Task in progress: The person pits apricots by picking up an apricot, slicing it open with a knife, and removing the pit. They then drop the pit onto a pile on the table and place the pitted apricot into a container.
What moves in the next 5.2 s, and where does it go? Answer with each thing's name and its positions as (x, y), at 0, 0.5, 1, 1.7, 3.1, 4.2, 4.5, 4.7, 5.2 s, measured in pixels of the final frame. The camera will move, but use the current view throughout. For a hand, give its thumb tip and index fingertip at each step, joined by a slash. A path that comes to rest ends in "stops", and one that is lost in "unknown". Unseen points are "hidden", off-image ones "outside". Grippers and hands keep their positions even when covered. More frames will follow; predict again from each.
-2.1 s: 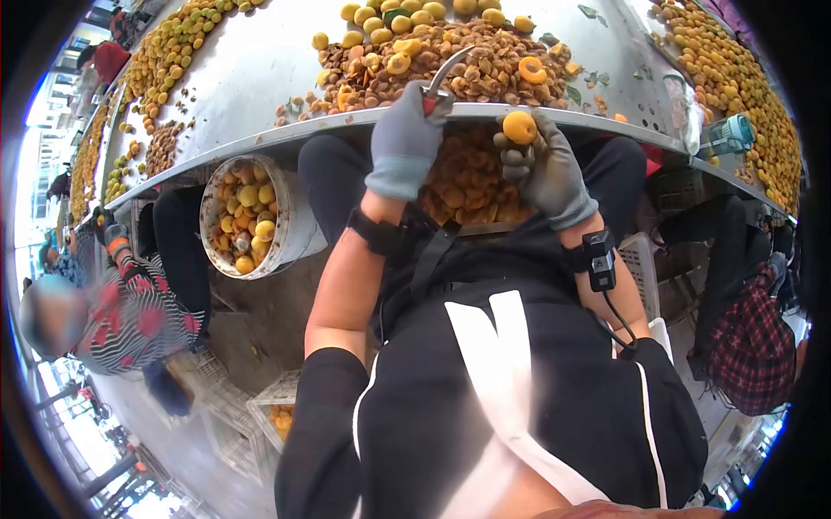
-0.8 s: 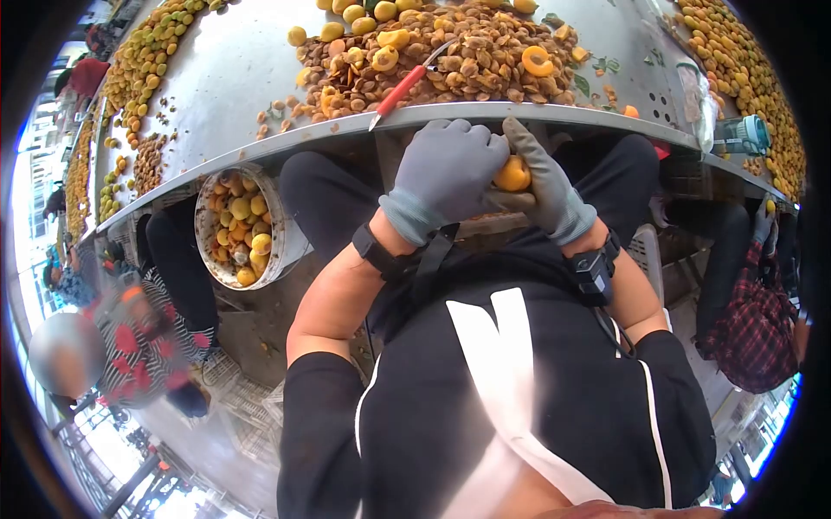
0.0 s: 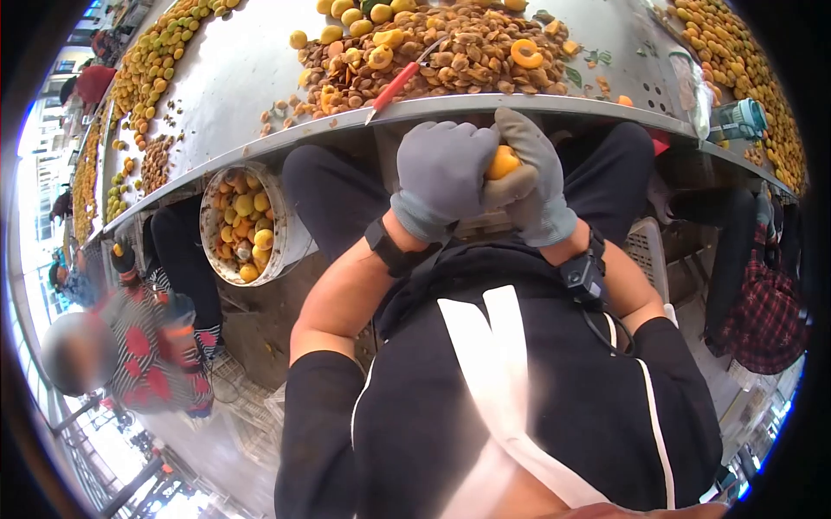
red-handled curved knife: (410, 71) (410, 71) (410, 71) (405, 56) (424, 97) (512, 109) (480, 108) (458, 108) (434, 121)
yellow-orange apricot: (501, 162) (526, 147) (455, 148) (511, 159) (493, 196) (536, 198) (514, 191) (513, 196) (492, 202)
left hand: (528, 170)/(486, 154) (458, 111)/(477, 151) (442, 123)/(465, 162) (398, 75)/(390, 70) (431, 106)/(471, 105) (551, 147)/(552, 122) (492, 130)/(488, 105) (486, 111)/(504, 120) (460, 108)/(488, 113)
right hand: (502, 127)/(489, 121) (522, 101)/(510, 130) (463, 156)/(446, 156) (508, 143)/(492, 143) (478, 203)/(468, 185) (520, 208)/(515, 195) (497, 217)/(492, 190) (498, 206)/(488, 191) (474, 215)/(470, 203)

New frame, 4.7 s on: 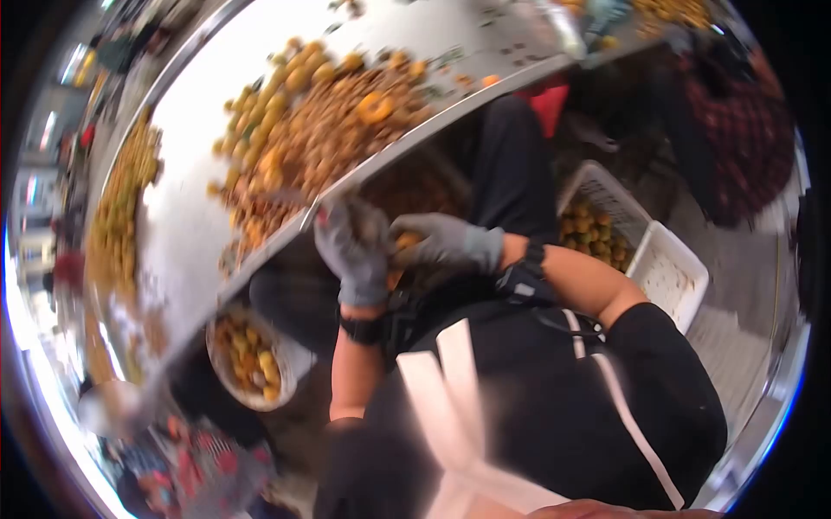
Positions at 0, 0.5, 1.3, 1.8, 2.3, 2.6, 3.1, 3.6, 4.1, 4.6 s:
red-handled curved knife: (316, 208) (307, 227) (303, 241) (297, 251) (304, 243) (304, 245) (314, 229) (275, 265) (289, 276) (293, 275)
yellow-orange apricot: (406, 243) (393, 257) (396, 260) (392, 271) (381, 260) (387, 258) (395, 256) (395, 237) (389, 225) hidden
left hand: (331, 200)/(355, 193) (316, 208)/(341, 195) (310, 216)/(347, 208) (302, 227)/(344, 222) (317, 213)/(355, 212) (314, 213)/(352, 210) (314, 197)/(348, 193) (261, 239)/(288, 228) (279, 254)/(302, 246) (288, 252)/(309, 246)
right hand: (394, 260)/(387, 250) (382, 276)/(379, 266) (388, 277)/(376, 264) (385, 284)/(373, 272) (374, 276)/(365, 272) (383, 279)/(375, 259) (393, 270)/(380, 241) (383, 220)/(373, 247) (371, 204)/(360, 226) (353, 177)/(349, 183)

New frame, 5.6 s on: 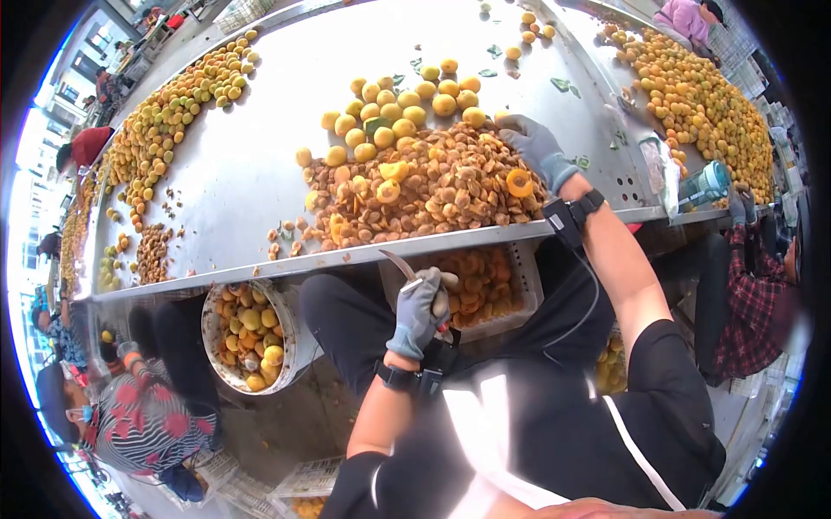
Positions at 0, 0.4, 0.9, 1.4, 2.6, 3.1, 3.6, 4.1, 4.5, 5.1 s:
red-handled curved knife: (415, 283) (415, 281) (421, 282) (452, 308) (500, 318) (505, 321) (510, 324) (510, 306) (500, 291) (474, 293)
yellow apricot with a blemish: (470, 84) (470, 84) (487, 95) hidden (528, 313) (533, 331) (536, 325) (531, 298) (528, 300) (532, 282)
left hand: (434, 270)/(453, 283) (436, 265)/(451, 276) (446, 281)/(453, 280) (472, 308)/(452, 299) (505, 332)/(492, 320) (506, 335)/(497, 323) (502, 339)/(499, 327) (523, 342)/(525, 320) (502, 321)/(492, 299) (494, 313)/(495, 302)
right hand: (502, 132)/(501, 124) (478, 77)/(467, 59) (498, 92)/(479, 97) (467, 288)/(459, 283) (546, 285)/(511, 287) (541, 341)/(521, 312) (525, 344)/(523, 305) (522, 312)/(516, 291) (511, 306)/(518, 299) (525, 290)/(531, 266)

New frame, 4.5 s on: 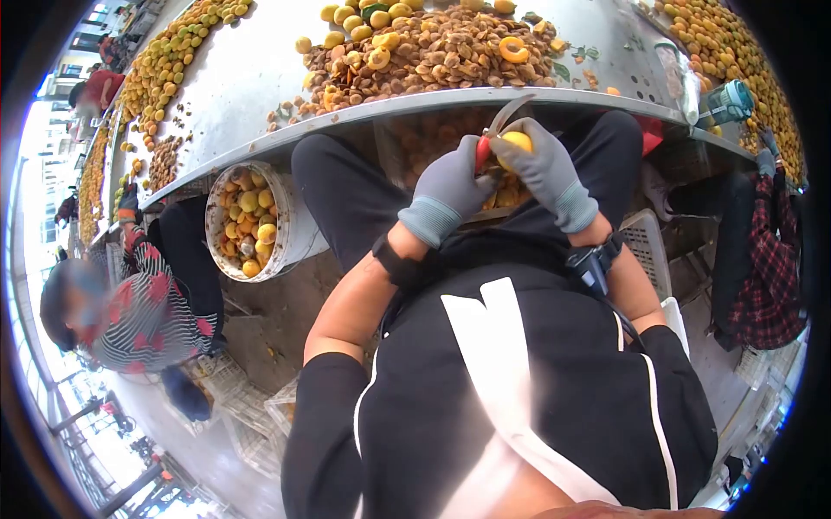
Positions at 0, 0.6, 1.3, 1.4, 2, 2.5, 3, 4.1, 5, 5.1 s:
red-handled curved knife: (487, 140) (451, 127) (472, 185) (472, 187) (461, 163) (468, 157) (470, 150) (450, 138) (405, 58) (405, 58)
yellow apricot with a blemish: (515, 145) (521, 130) (529, 154) (526, 157) (502, 148) (512, 130) (507, 130) (520, 100) (493, 113) (489, 117)
left hand: (490, 175)/(479, 149) (473, 150)/(476, 141) (491, 197)/(474, 176) (484, 198)/(476, 180) (470, 182)/(457, 169) (473, 176)/(462, 164) (464, 169)/(458, 158) (450, 154)/(450, 145) (493, 114)/(465, 66) (507, 139)/(486, 87)
right hand: (493, 143)/(504, 145) (512, 135)/(519, 111) (518, 172)/(506, 127) (519, 174)/(507, 131) (495, 162)/(490, 121) (508, 135)/(503, 101) (511, 130)/(497, 104) (546, 81)/(505, 85) (501, 84)/(477, 94) (488, 87)/(467, 91)

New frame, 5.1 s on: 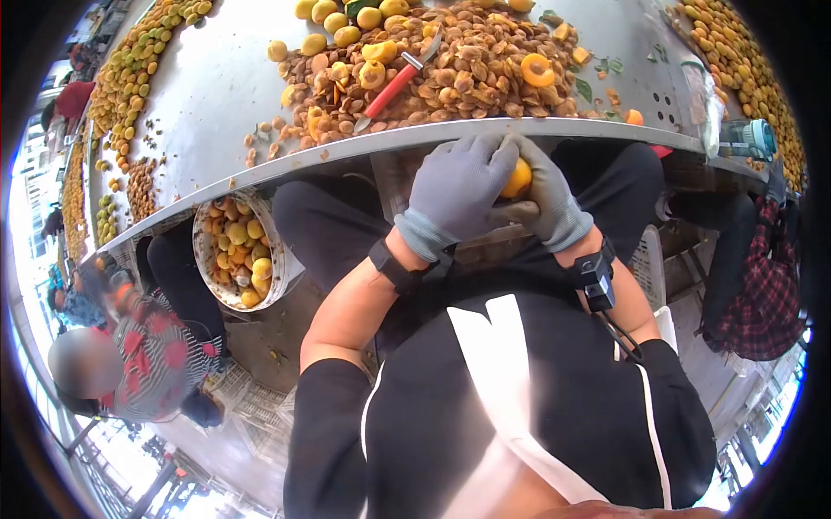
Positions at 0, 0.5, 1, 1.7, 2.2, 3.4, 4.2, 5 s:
red-handled curved knife: (405, 75) (405, 75) (405, 75) (405, 75) (405, 75) (405, 75) (407, 72) (440, 110)
yellow apricot with a blemish: (513, 178) (535, 228) (542, 247) (532, 243) (555, 261) (532, 200) (541, 231) (500, 173)
left hand: (532, 208)/(513, 141) (555, 262)/(528, 197) (560, 273)/(523, 220) (555, 268)/(514, 239) (576, 288)/(537, 251) (457, 148)/(493, 184) (397, 103)/(376, 80) (448, 151)/(435, 128)
right hand: (513, 136)/(488, 138) (522, 207)/(500, 188) (513, 252)/(500, 195) (534, 202)/(517, 188) (545, 232)/(533, 193) (550, 154)/(526, 171) (538, 211)/(520, 203) (479, 138)/(451, 113)

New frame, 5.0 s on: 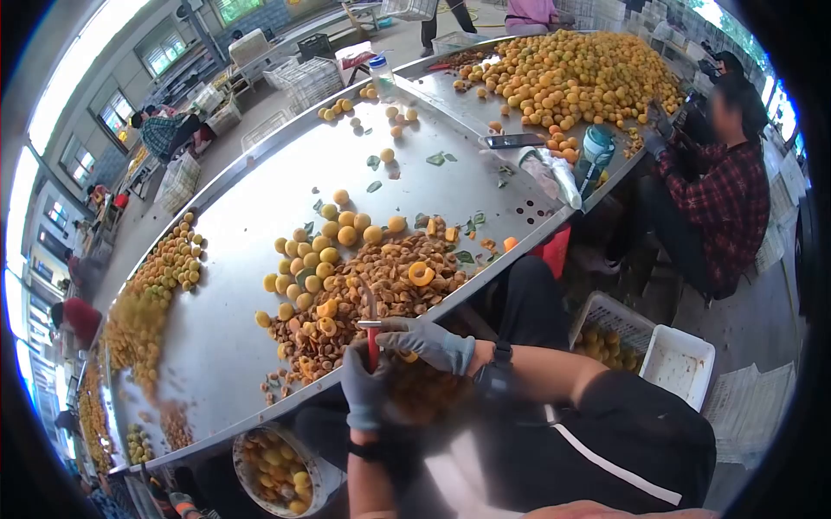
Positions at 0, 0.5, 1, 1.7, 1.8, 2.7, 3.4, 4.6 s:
red-handled curved knife: (373, 332) (384, 366) (390, 368) (391, 370) (390, 375) (400, 385) (370, 397) (342, 418)
yellow apricot with a blemish: (408, 353) (408, 371) hidden hidden hidden hidden (457, 409) (424, 442)
left hand: (382, 355)/(369, 345) (406, 361)/(407, 352) (419, 366)/(421, 355) (435, 371)/(431, 353) (428, 369)/(419, 348) (393, 364)/(391, 347) (372, 375)/(388, 372) (334, 404)/(357, 396)
right hand: (381, 341)/(368, 334) (400, 381)/(400, 364) (459, 427)/(432, 414) (452, 427)/(440, 417) (448, 421)/(435, 411) (452, 418)/(437, 403) (448, 411)/(437, 410) (421, 444)/(407, 437)

